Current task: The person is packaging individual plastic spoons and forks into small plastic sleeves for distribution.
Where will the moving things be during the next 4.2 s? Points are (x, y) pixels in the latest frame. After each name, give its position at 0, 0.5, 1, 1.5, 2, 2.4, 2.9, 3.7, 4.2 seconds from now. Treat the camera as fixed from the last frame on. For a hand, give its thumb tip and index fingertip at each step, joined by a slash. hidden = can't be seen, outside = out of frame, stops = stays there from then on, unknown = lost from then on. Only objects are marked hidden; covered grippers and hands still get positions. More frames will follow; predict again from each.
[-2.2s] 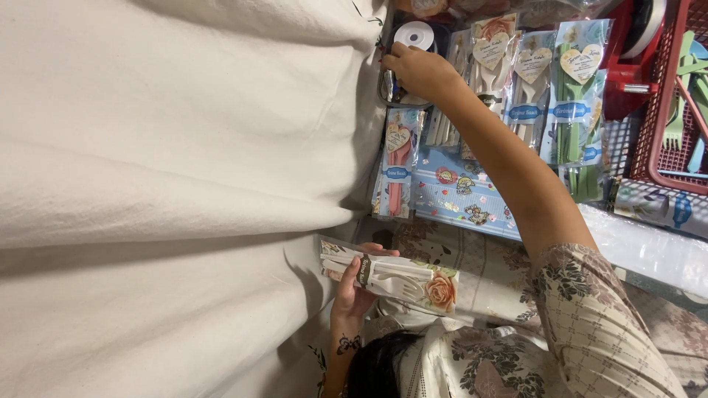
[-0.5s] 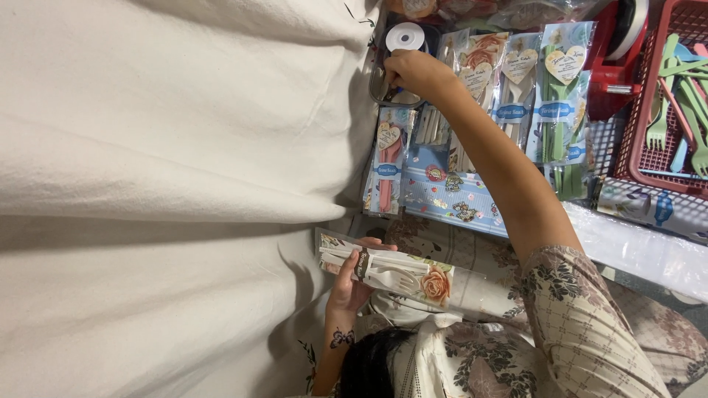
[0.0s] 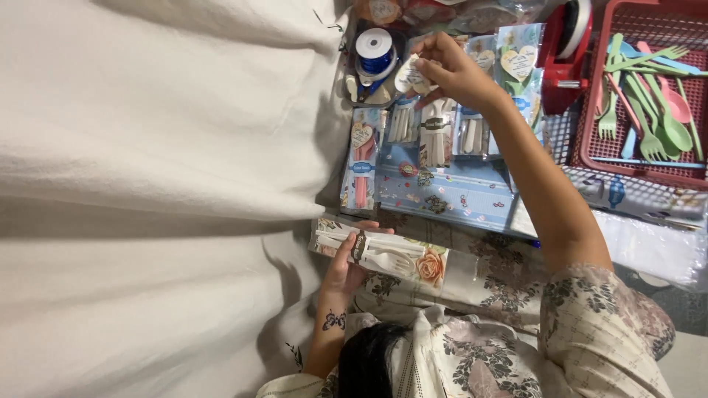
white cutlery packet with rose card: (382, 252) (482, 190) (546, 207) (542, 216) (553, 223) (546, 228) (542, 229) (541, 218) (552, 224)
heart-shaped paper tag: (413, 76) (673, 215) (619, 239) (607, 238) (592, 246) (594, 259) (590, 250) (588, 231) (581, 238)
left hand: (355, 235)/(375, 223) (449, 167)/(472, 157) (527, 187)/(546, 177) (529, 197)/(551, 186) (582, 220)/(581, 205) (554, 223)/(564, 210) (569, 237)/(582, 218) (551, 220)/(556, 202) (548, 229)/(557, 201)
right hand: (420, 66)/(416, 53) (676, 218)/(691, 207) (645, 246)/(659, 210) (629, 253)/(667, 204) (617, 255)/(634, 207) (610, 268)/(628, 211) (605, 252)/(602, 209) (612, 244)/(651, 201) (628, 256)/(648, 213)

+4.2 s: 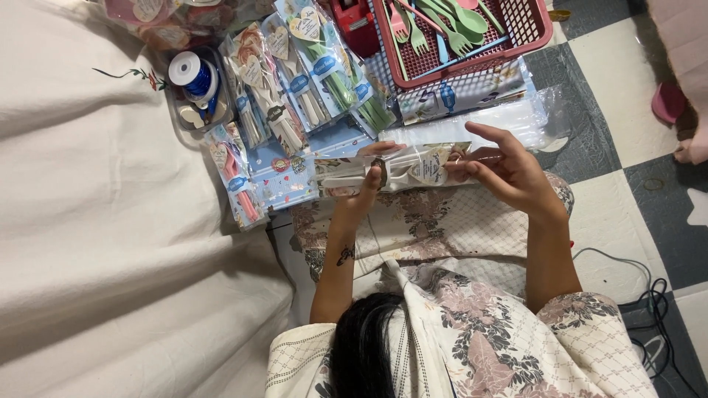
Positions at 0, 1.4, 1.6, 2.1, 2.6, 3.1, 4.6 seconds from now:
white cutlery packet with rose card: (393, 169) (378, 188) (370, 195) (366, 195) (367, 190) (351, 198) (345, 194)
left hand: (380, 178)/(390, 145) (378, 217)/(375, 198) (370, 239)/(368, 228) (358, 244)/(366, 246) (362, 239)/(361, 240) (354, 250)/(365, 243) (348, 246)/(358, 241)
right hand: (472, 166)/(468, 120) (405, 202)/(410, 198) (402, 225)/(408, 220) (402, 229)/(410, 228) (401, 231)/(409, 226) (414, 174)/(410, 160) unknown

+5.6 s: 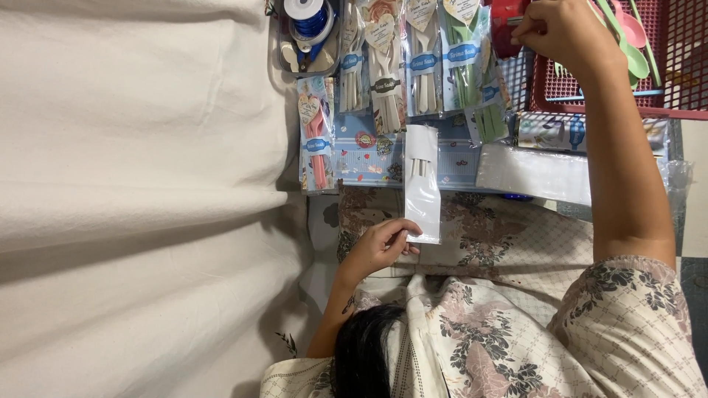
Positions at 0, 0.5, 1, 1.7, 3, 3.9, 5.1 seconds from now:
white cutlery packet with rose card: (421, 185) (425, 185) (424, 181) (425, 182) (418, 178) (392, 226) (406, 194)
left hand: (408, 237)/(419, 236) (410, 235)/(422, 235) (410, 234)/(423, 233) (410, 233)/(423, 230) (398, 216)/(411, 214) (341, 235)/(355, 232) (394, 195)/(389, 164)
right hand: (523, 38)/(526, 29) (529, 43)/(524, 34) (499, 126)/(501, 103) (511, 150)/(497, 132) (444, 204)/(422, 210) (425, 209)/(410, 197) (421, 242)/(419, 224)

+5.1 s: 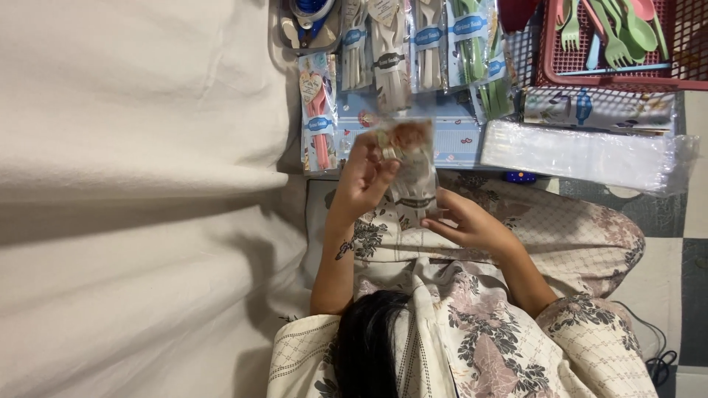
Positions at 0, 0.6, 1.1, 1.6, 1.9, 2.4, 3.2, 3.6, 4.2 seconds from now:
white cutlery packet with rose card: (409, 171) (458, 201) (470, 198) (450, 191) (448, 190) (463, 193) (440, 229) (461, 205) (462, 200)
left hand: (397, 171)/(393, 139) (450, 213)/(454, 190) (456, 212)/(463, 190) (438, 210)/(458, 190) (437, 211)/(455, 190) (445, 211)/(460, 193) (442, 225)/(450, 198) (443, 221)/(456, 195) (441, 219)/(452, 192)
right hand: (424, 221)/(421, 204) (506, 185)/(519, 173) (518, 207)/(530, 188) (525, 204)/(531, 191) (529, 208)/(530, 195) (525, 206)/(538, 196) (529, 204)/(530, 180) (521, 200)/(518, 191) (514, 201)/(519, 188)

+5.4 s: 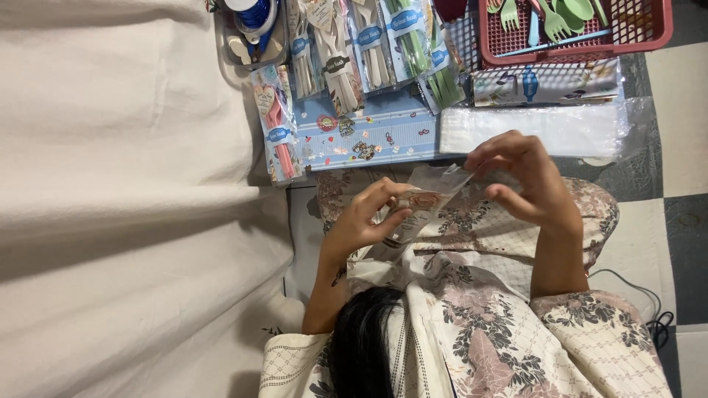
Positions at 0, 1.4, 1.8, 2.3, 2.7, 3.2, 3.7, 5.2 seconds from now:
white cutlery packet with rose card: (418, 210) (437, 181) (451, 186) (454, 202) (440, 201) (422, 196) (327, 165) (303, 115)
heart-shaped paper tag: hidden hidden hidden hidden hidden hidden (321, 150) (299, 92)
left hand: (412, 218)/(415, 191) (431, 202)/(434, 166) (433, 215)/(425, 165) (438, 210)/(442, 194) (427, 202)/(428, 189) (411, 203)/(407, 193) (302, 154)/(289, 143) (369, 165)/(362, 134)
right hand: (486, 185)/(485, 145) (465, 196)/(461, 192) (480, 192)/(477, 188) (472, 208)/(474, 200) (449, 213)/(451, 200) (424, 204)/(429, 198) (365, 216)/(357, 192) (562, 158)/(566, 135)

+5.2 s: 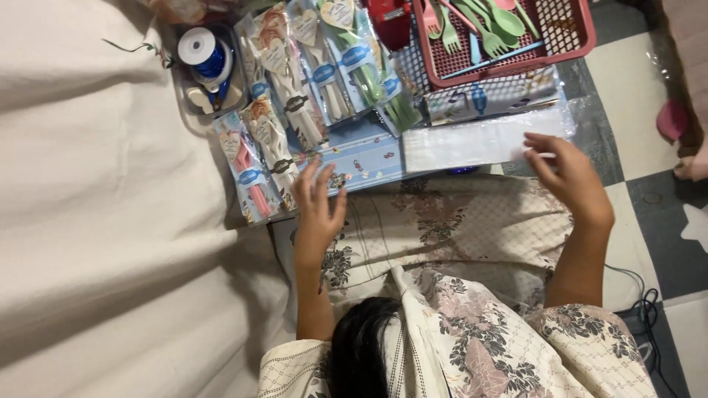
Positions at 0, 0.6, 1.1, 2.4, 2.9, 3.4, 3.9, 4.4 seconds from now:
empty clear plastic sleeve: hidden hidden hidden (491, 137) (609, 119) (687, 87) (565, 165) (430, 196)
left hand: (344, 191)/(333, 163) (408, 188)/(410, 161) (405, 187)/(408, 160) (526, 162)/(543, 134) (509, 163)/(523, 135) (500, 161)/(517, 139) (516, 185)/(530, 177) (449, 181)/(463, 163)
right hand: (526, 159)/(526, 137) (549, 137)/(573, 97) (572, 121)/(576, 106) (566, 109)/(584, 114) outside outside (642, 169)/(645, 162) (490, 192)/(482, 162)

